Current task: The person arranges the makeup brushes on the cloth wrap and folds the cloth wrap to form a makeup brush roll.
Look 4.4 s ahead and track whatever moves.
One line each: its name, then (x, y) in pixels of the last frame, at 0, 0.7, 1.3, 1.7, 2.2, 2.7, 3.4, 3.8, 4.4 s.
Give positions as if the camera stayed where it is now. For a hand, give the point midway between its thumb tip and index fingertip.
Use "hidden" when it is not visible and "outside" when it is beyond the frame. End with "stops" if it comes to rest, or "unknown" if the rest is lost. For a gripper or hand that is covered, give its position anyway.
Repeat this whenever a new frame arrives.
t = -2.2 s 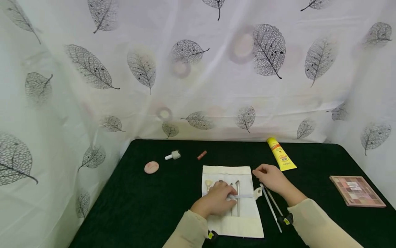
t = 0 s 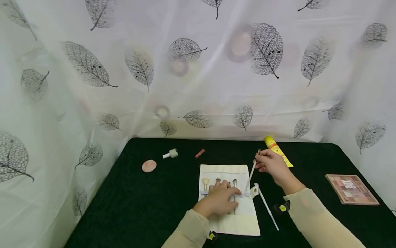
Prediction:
thin dark-tipped makeup brush: (252, 172) (242, 177) (241, 192) (241, 194) stops
pale blue-white makeup brush: (267, 207) (267, 207) (267, 207) (267, 207) (267, 207) (267, 207) (267, 207) (269, 209) (274, 201)
right hand: (256, 155) (243, 163) (239, 179) (239, 183) (240, 188) (240, 186) (258, 178) (265, 190) (265, 184)

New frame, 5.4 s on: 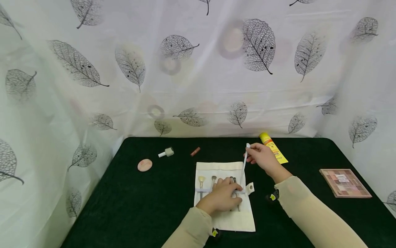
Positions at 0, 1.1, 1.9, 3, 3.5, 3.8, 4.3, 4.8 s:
pale blue-white makeup brush: (244, 167) (243, 186) (243, 195) (244, 195) (244, 196) (245, 198) (245, 198) hidden
left hand: (242, 196) (242, 196) (242, 196) (242, 197) (233, 192) (197, 186) (203, 193) (211, 198)
right hand: (247, 149) (240, 170) (243, 182) (243, 188) (242, 189) (245, 184) (227, 179) (212, 185)

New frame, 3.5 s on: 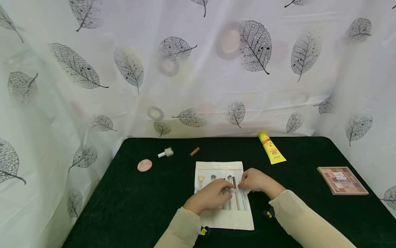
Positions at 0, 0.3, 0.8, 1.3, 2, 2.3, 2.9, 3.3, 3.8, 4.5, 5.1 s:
cream cloth brush wrap: (222, 195) (222, 195) (223, 195) (224, 196) (229, 194) (229, 194) (235, 192) (238, 191) (239, 191) (239, 193) (238, 194)
left hand: (232, 191) (196, 185) (202, 193) (210, 197) (221, 209) (219, 207) (241, 205) (254, 215) (249, 204) (237, 189) (237, 191)
right hand: (241, 188) (243, 183) (225, 178) (211, 184) (218, 181) (209, 183) (226, 178) (241, 180) (251, 184) (235, 186) (238, 187)

